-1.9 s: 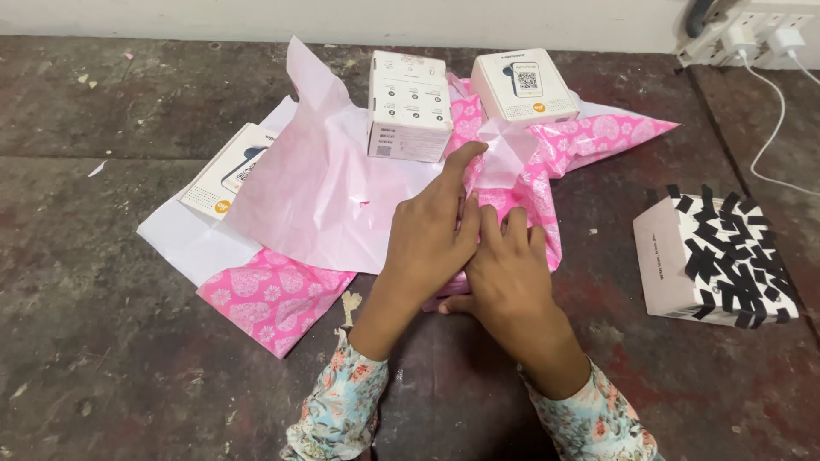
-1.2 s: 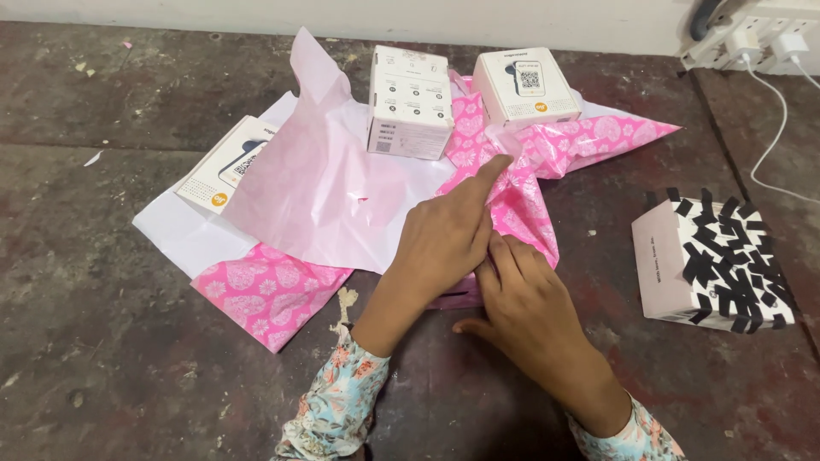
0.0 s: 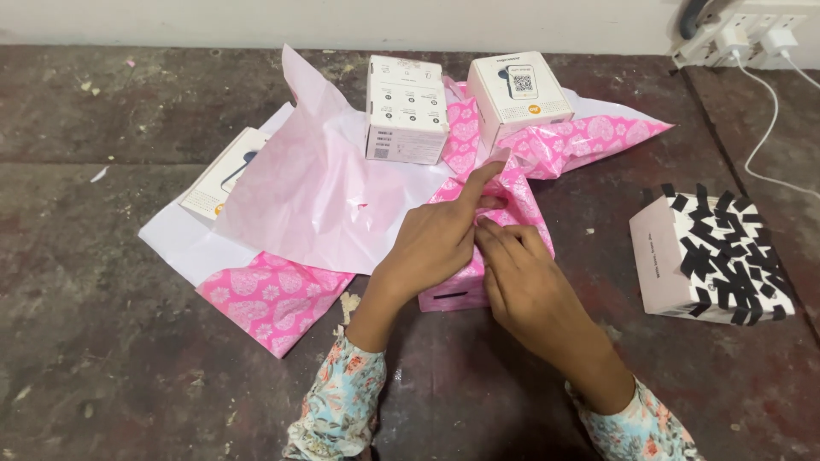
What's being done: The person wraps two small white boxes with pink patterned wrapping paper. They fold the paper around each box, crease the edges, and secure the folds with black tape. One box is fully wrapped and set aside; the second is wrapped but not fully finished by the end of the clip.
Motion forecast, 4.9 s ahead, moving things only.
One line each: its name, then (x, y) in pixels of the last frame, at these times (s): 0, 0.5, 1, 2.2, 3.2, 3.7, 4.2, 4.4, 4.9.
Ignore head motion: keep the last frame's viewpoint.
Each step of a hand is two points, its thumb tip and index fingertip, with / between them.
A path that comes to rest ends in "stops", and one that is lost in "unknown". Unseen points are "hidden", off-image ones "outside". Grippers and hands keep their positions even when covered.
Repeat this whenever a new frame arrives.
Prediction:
box wrapped in pink patterned paper: (484, 246) (483, 248) (479, 247) (493, 244) (482, 249) (481, 249) (471, 253) stops
left hand: (471, 223)/(493, 158) (431, 260)/(447, 241) (456, 250)/(473, 208) (468, 242)/(475, 233) (468, 236)/(490, 200) (469, 233)/(489, 202) (473, 238)/(482, 198) (472, 234)/(476, 181) (464, 233)/(464, 196)
right hand: (488, 264)/(478, 228) (480, 266)/(478, 219) (522, 220)/(509, 184) (541, 218)/(569, 178) (519, 250)/(544, 214) (508, 244)/(524, 208) (492, 240)/(503, 196) (481, 237)/(496, 190) (512, 263)/(508, 202)

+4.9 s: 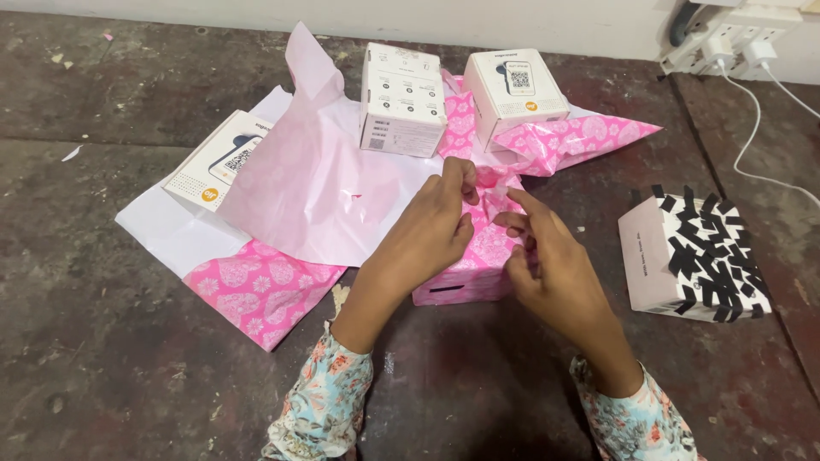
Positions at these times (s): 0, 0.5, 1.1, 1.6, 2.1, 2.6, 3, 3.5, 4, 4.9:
left hand: (468, 220)/(470, 183) (468, 217)/(470, 180) (464, 199)/(456, 178) (455, 189)/(451, 186) (452, 202)/(455, 186) (445, 250)/(461, 213) (446, 240)/(458, 216) (441, 244)/(466, 211) (454, 244)/(461, 219) (449, 253)/(469, 215)
right hand: (515, 251)/(513, 190) (513, 243)/(501, 204) (507, 247)/(495, 218) (509, 253)/(482, 216) (501, 248)/(465, 212) (497, 246)/(465, 215) (510, 256)/(479, 215) (500, 258)/(474, 218) (507, 191)/(469, 178) (485, 109)/(491, 110)

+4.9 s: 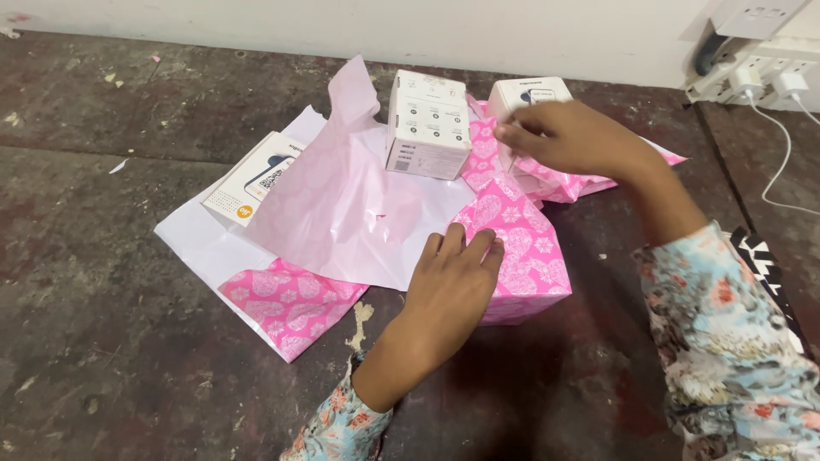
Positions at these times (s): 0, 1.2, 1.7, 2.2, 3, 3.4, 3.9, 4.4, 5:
box wrapped in pink patterned paper: (507, 260) (506, 261) (506, 259) (509, 260) (503, 267) (500, 269) (490, 270) (501, 265) (503, 269)
left hand: (472, 278)/(492, 242) (479, 272)/(494, 245) (486, 282)/(498, 249) (497, 281)/(498, 242) (504, 291)/(493, 239) (503, 293)/(493, 243) stops
right hand: (510, 139)/(516, 140) (532, 219)/(530, 222) (503, 189)/(505, 195) (499, 183)/(495, 181) (518, 242)/(522, 212) (510, 216)/(510, 208) (511, 258)/(511, 245) (508, 261)/(513, 248) (504, 249)/(513, 236)

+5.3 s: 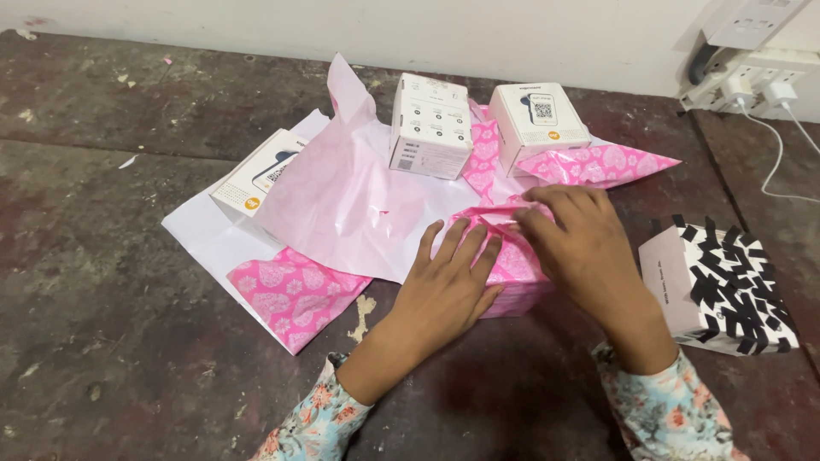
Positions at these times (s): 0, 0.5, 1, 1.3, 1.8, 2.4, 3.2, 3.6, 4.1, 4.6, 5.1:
box wrapped in pink patterned paper: (502, 260) (512, 258) (515, 252) (514, 251) (515, 247) (515, 247) (513, 256) (506, 259) (503, 259) (505, 265) (512, 265)
left hand: (501, 288)/(493, 239) (505, 288)/(495, 240) (508, 287)/(502, 239) (508, 286)/(500, 240) (506, 284)/(501, 237) (505, 283)/(500, 238) (505, 289)/(501, 239) (506, 288)/(498, 242) (500, 288)/(490, 248) (501, 290)/(497, 248) (503, 291)/(509, 246)
right hand: (521, 234)/(521, 214) (505, 198)/(508, 175) (524, 197)/(512, 164) (526, 201)/(501, 180) (524, 202)/(500, 186) (508, 194)/(504, 185) (521, 199)/(516, 191) (517, 248)/(522, 237) (506, 255)/(514, 246) (509, 263)/(516, 252) (512, 292)/(516, 260)

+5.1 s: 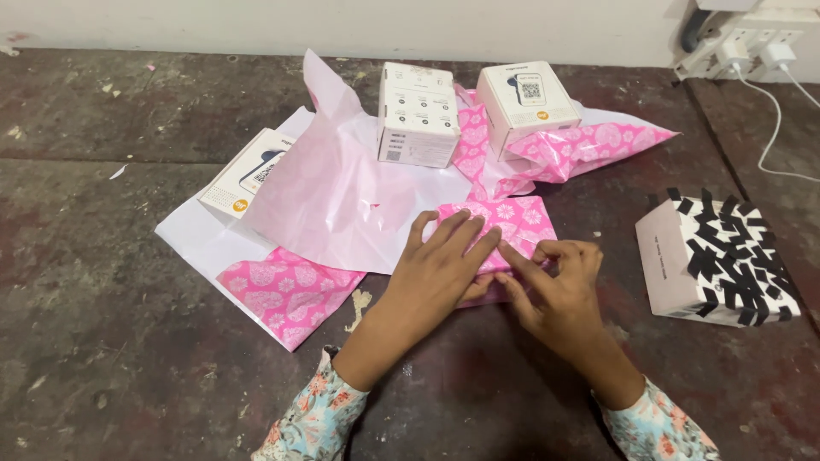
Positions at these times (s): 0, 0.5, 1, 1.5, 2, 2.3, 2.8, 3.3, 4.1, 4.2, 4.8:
box wrapped in pink patterned paper: (497, 250) (499, 238) (508, 224) (506, 225) (502, 246) (496, 254) (497, 252) (493, 253) (498, 241) (497, 242) (509, 238)
small strip of black tape: hidden hidden hidden (677, 184) (524, 233) (505, 243) (505, 248) (504, 250) (498, 246) (497, 245) (497, 237)
left hand: (489, 277)/(493, 230) (483, 268)/(491, 230) (482, 267)/(489, 238) (482, 265)/(492, 239) (477, 271)/(494, 250) (476, 264)/(483, 244) (482, 262)/(492, 239) (482, 268)/(498, 243) (476, 273)/(484, 249) (478, 275)/(483, 248) (477, 277)/(508, 240)
right hand: (499, 277)/(501, 244) (558, 279)/(566, 257) (684, 181)/(686, 167) (678, 185)/(677, 180) (534, 232)/(514, 202) (510, 239)/(497, 205) (502, 246)/(504, 214) (505, 244)/(501, 197) (525, 281)/(504, 255) (527, 277)/(504, 253) (550, 288)/(575, 272)

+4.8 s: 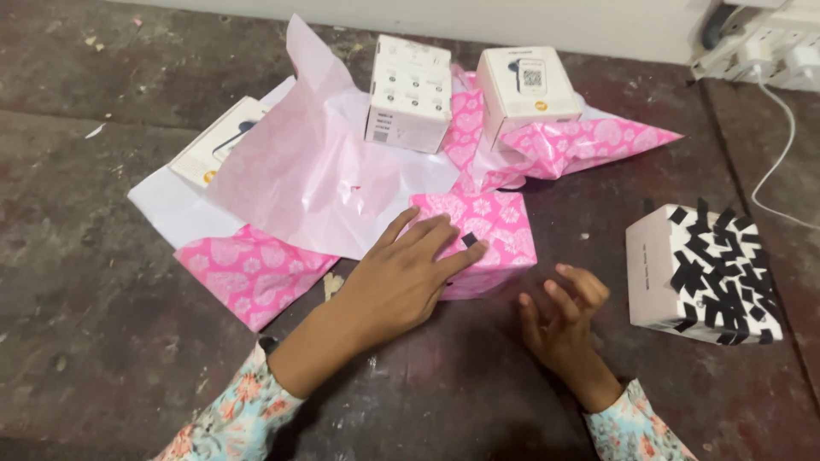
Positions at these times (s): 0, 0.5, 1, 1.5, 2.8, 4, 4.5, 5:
box wrapped in pink patterned paper: (474, 243) (469, 248) (467, 253) (523, 191) (704, 101) (687, 98) stops
small strip of black tape: (469, 239) (469, 243) (469, 245) (519, 269) (686, 141) (663, 141) stops
pink heart-patterned wrapping sheet: (559, 145) (559, 145) (559, 145) (559, 145) (573, 124) (513, 172) stops
white box with phone and QR picture: (528, 93) (528, 93) (528, 93) (528, 93) (528, 93) (536, 92) (538, 116) (542, 118)
white box with printed icons: (409, 95) (409, 95) (409, 95) (409, 95) (409, 95) (409, 95) (393, 87) (391, 96)
left hand: (444, 279)/(480, 244) (437, 282)/(475, 248) (469, 296)/(484, 178) (511, 254)/(581, 256) (585, 135)/(585, 119) (513, 107)/(492, 97) (478, 107)/(461, 101) (480, 105)/(466, 102)
right hand: (525, 294)/(549, 281) (515, 297)/(534, 276) (497, 303)/(529, 251) (649, 269)/(542, 248) (753, 96)/(724, 108) (556, 117)/(602, 98) (602, 136)/(596, 137) (599, 129)/(593, 130)

